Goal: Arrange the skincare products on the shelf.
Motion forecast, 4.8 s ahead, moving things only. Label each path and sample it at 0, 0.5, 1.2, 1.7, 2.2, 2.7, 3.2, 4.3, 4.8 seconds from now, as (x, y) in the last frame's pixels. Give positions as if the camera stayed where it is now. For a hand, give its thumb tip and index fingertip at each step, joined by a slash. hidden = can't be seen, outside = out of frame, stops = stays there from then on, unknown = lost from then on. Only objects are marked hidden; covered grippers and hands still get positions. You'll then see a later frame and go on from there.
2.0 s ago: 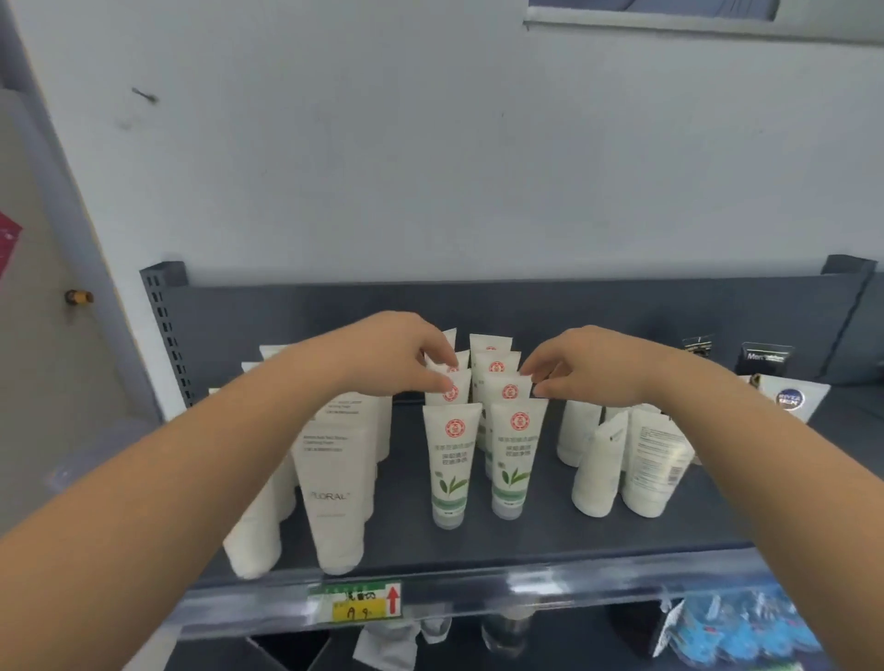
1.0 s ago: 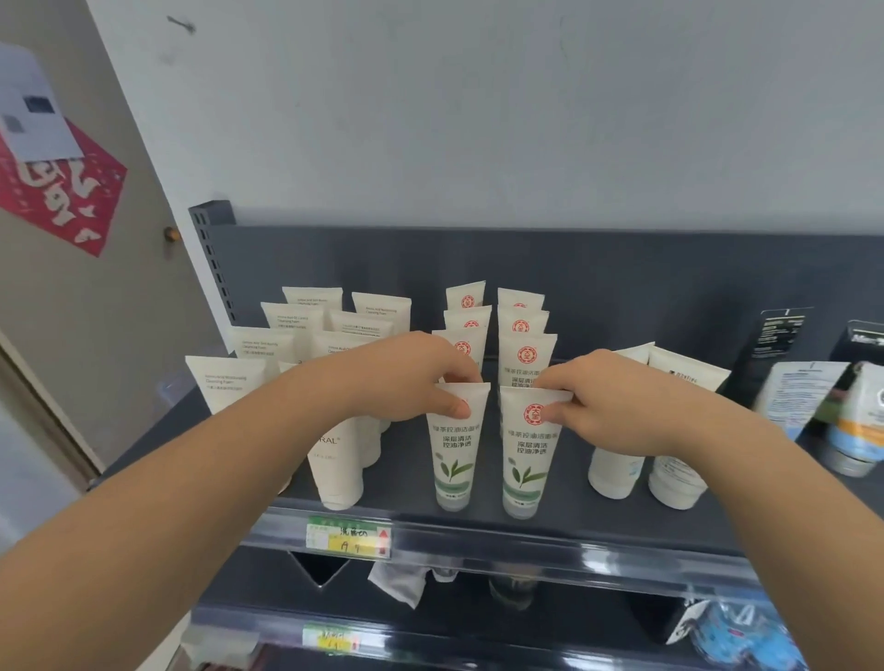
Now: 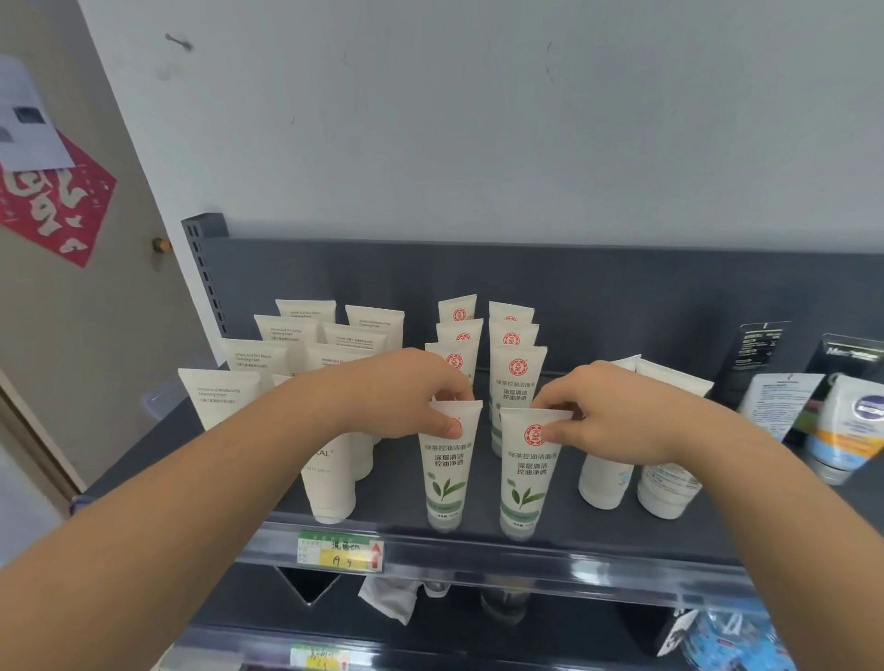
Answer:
white green-tea cleanser tube: (453, 358) (453, 358) (453, 365) (453, 381) (452, 390) stops
white green-tea cleanser tube: (515, 376) (515, 376) (514, 372) (519, 384) (529, 394) (529, 396) (531, 394) (539, 396) (539, 396)
white green-tea cleanser tube: (460, 332) (460, 332) (460, 332) (460, 332) (460, 332) (460, 332) (460, 332) (462, 351) (459, 366)
white green-tea cleanser tube: (512, 335) (512, 335) (512, 335) (512, 335) (512, 335) (512, 335) (512, 335) (512, 358) (531, 369)
left hand: (466, 428)/(469, 418) (464, 428)/(466, 419) (459, 345)/(463, 323) (454, 378)/(447, 376) (451, 396)/(442, 401) (449, 399)/(443, 399) (449, 400)/(445, 395) (456, 348)/(466, 326) (447, 376)/(463, 359)
right hand: (533, 430)/(542, 437) (533, 426)/(550, 437) (527, 338)/(523, 325) (526, 375)/(531, 381) (538, 396)/(533, 400) (538, 399)/(533, 402) (537, 397)/(531, 395) (524, 345)/(526, 344) (542, 373)/(534, 375)

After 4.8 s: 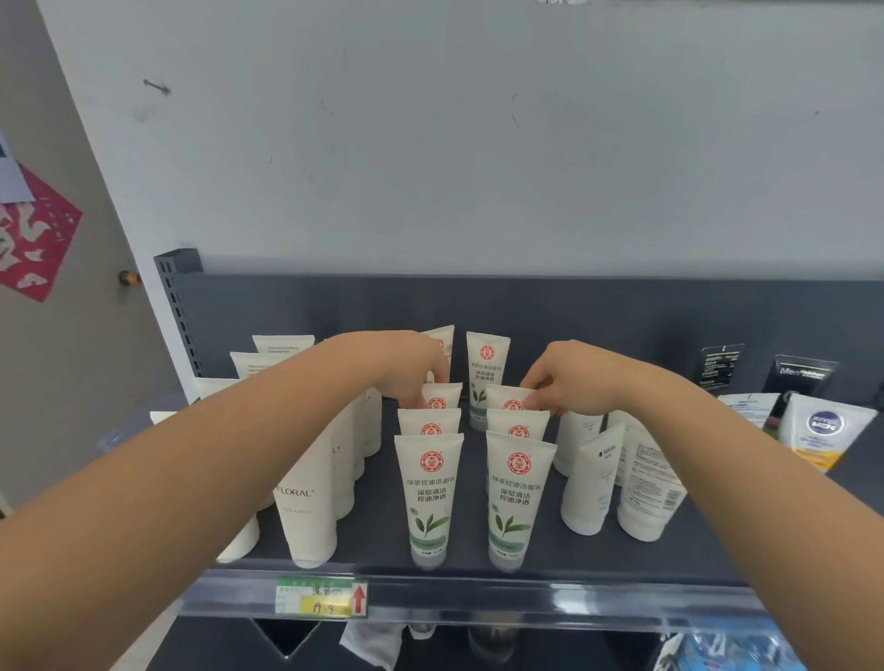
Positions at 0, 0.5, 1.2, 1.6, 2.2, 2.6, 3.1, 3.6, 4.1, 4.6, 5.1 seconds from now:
white green-tea cleanser tube: (442, 347) (442, 347) (442, 347) (442, 347) (438, 353) (436, 370) (435, 375) stops
white green-tea cleanser tube: (485, 371) (485, 371) (485, 371) (485, 371) (484, 358) (492, 373) (501, 377) (508, 379) (509, 379) (522, 382) (522, 382)
left hand: (428, 408)/(443, 390) (431, 406)/(443, 392) (428, 404)/(442, 393) (445, 339)/(442, 333) (431, 351)/(445, 336) (429, 377)/(441, 367) (430, 384)/(443, 374) (433, 385)/(447, 372) (430, 388)/(442, 372) (468, 356)/(472, 340) (554, 355)/(558, 333)
right hand: (521, 401)/(513, 404) (515, 401)/(508, 402) (518, 405)/(513, 409) (523, 369)/(512, 367) (496, 357)/(504, 360) (505, 376)/(510, 383) (518, 382)/(524, 389) (520, 385)/(525, 390) (523, 383)/(522, 380) (549, 360)/(546, 347) (618, 377)/(610, 357)

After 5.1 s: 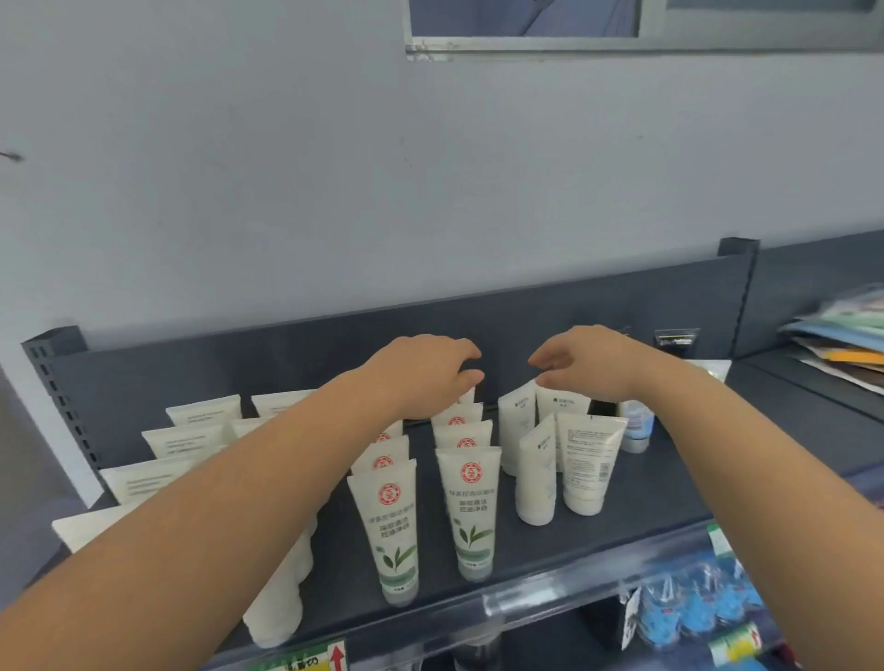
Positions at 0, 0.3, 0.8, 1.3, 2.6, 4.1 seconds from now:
short white tube with blue print: (536, 473) (536, 473) (544, 474) (551, 459) (556, 488) (560, 491)
short white tube with blue print: (588, 463) (588, 463) (593, 458) (595, 460) (642, 469) (633, 478)
left hand: (481, 366)/(480, 346) (544, 386)/(549, 374) (531, 450)/(534, 418) (547, 450)/(535, 409) (556, 486)/(545, 459) (554, 492)/(549, 462)
right hand: (538, 374)/(528, 358) (583, 395)/(570, 385) (599, 421)/(566, 408) (600, 428)/(595, 420) (668, 486)/(640, 412) (645, 437)/(638, 437)

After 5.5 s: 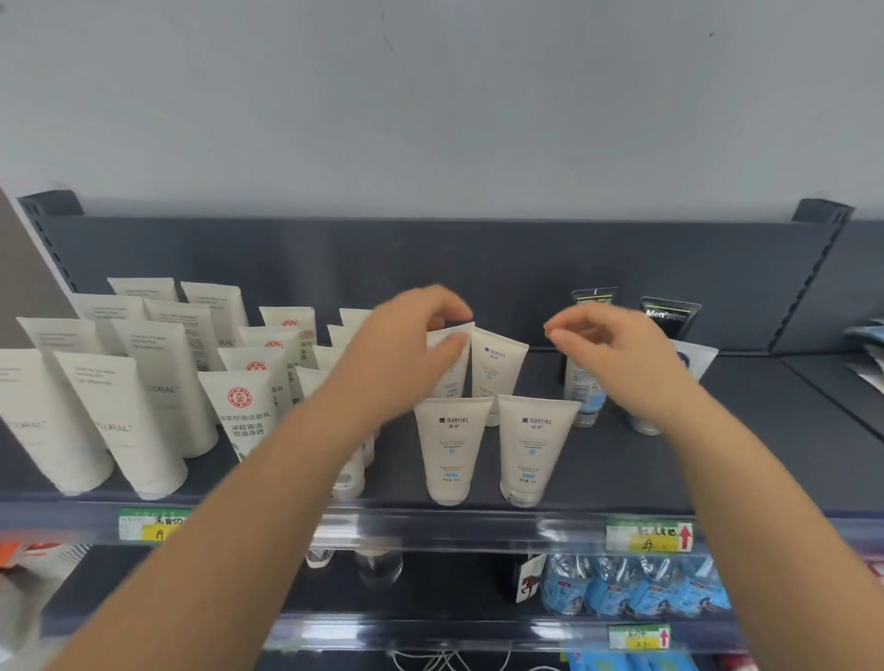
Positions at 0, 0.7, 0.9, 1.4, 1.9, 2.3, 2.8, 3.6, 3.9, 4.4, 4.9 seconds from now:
short white tube with blue print: (450, 448) (450, 448) (450, 448) (450, 448) (450, 448) (450, 448) (445, 447) (432, 459) stops
short white tube with blue print: (453, 364) (456, 369) (457, 375) (455, 380) (456, 380) (454, 384) (454, 384) (454, 384) (450, 381) (435, 381) (437, 378)
short white tube with blue print: (496, 367) (510, 373) (522, 377) (533, 382) (534, 384) (523, 387) (523, 387) (523, 387) (518, 384) stops
left hand: (462, 330)/(471, 310) (451, 354)/(463, 339) (453, 365)/(467, 350) (447, 373)/(462, 362) (453, 376)/(465, 360) (471, 351)/(466, 352) (447, 423)/(443, 397) (461, 356)/(459, 339) (452, 374)/(460, 357) (435, 379)/(444, 366) (442, 382)/(451, 365)
right hand: (555, 331)/(544, 330) (524, 365)/(516, 357) (537, 374)/(526, 368) (547, 377)/(534, 371) (550, 377)/(535, 373) (535, 357)/(524, 357) (511, 428)/(515, 412) (541, 366)/(535, 355) (530, 377)/(523, 371) (525, 377)/(512, 373) (532, 373)/(517, 359)

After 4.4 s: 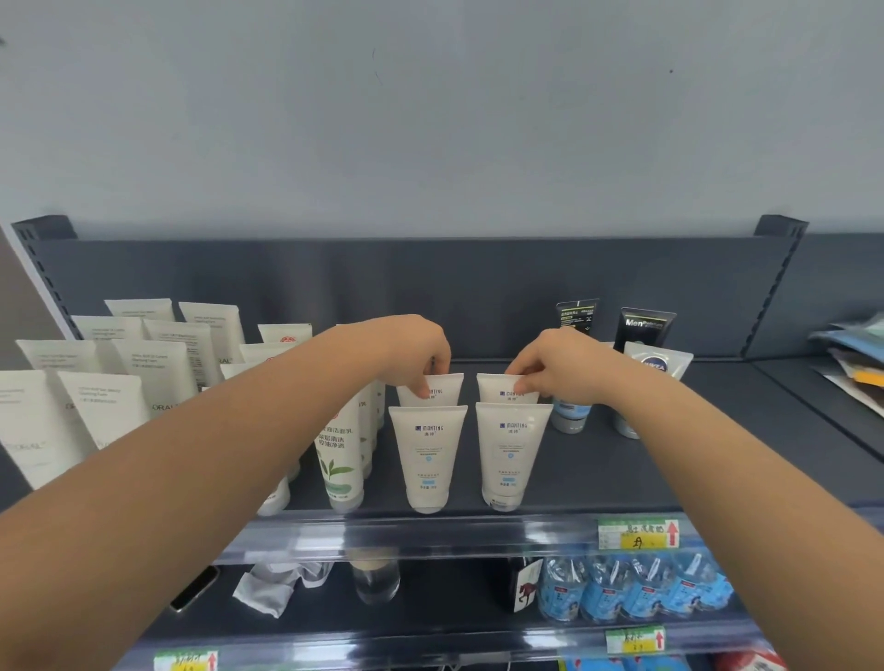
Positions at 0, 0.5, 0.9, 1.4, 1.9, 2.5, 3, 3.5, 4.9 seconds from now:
short white tube with blue print: (431, 392) (431, 389) (480, 444) stops
Nivea face wash tube: (570, 414) (570, 414) (570, 414) (629, 382) (679, 392) (682, 407) (682, 439) (665, 450) (618, 451)
Nivea face wash tube: (655, 368) (655, 368) (655, 368) (655, 368) (719, 386) (719, 396) (754, 438) (754, 452) (710, 450)
black men's face wash tube: (576, 315) (576, 315) (576, 315) (576, 315) (576, 315) (576, 315) (576, 315) (576, 315) (587, 347)
left hand: (431, 390)/(439, 377) (437, 392)/(445, 376) (509, 340)/(506, 328) (604, 346)/(605, 337) (583, 354)/(605, 356) (606, 376)/(594, 376) (612, 404)/(613, 404) (627, 419)/(630, 415) (611, 336)/(602, 320)
right hand: (516, 384)/(503, 381) (523, 381)/(507, 369) (626, 346)/(608, 331) (690, 372)/(683, 348) (682, 374)/(659, 348) (695, 376)/(673, 373) (726, 408)/(700, 405) (735, 421)/(712, 418) (716, 365)/(702, 371)

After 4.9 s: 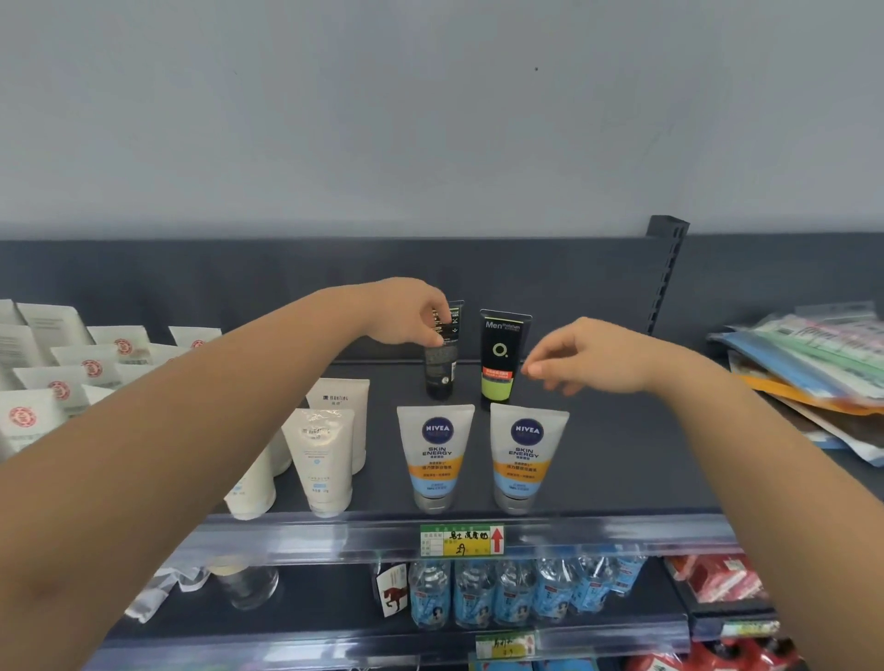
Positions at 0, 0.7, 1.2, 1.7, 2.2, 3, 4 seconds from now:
black men's face wash tube: (442, 350) (428, 359) (432, 365) (438, 380) stops
black men's face wash tube: (501, 358) (499, 358) (505, 363) (517, 383) (525, 385) stops
left hand: (443, 339)/(446, 322) (420, 315)/(439, 315) (434, 328)/(426, 331) (441, 359)/(424, 362) (441, 370)/(433, 372) (432, 378)/(431, 374) (368, 359)/(371, 319)
right hand: (530, 369)/(523, 375) (525, 335)/(506, 328) (519, 336)/(514, 324) (531, 366)/(525, 361) (539, 377)/(526, 373) (536, 378)/(525, 377) (508, 360)/(496, 345)

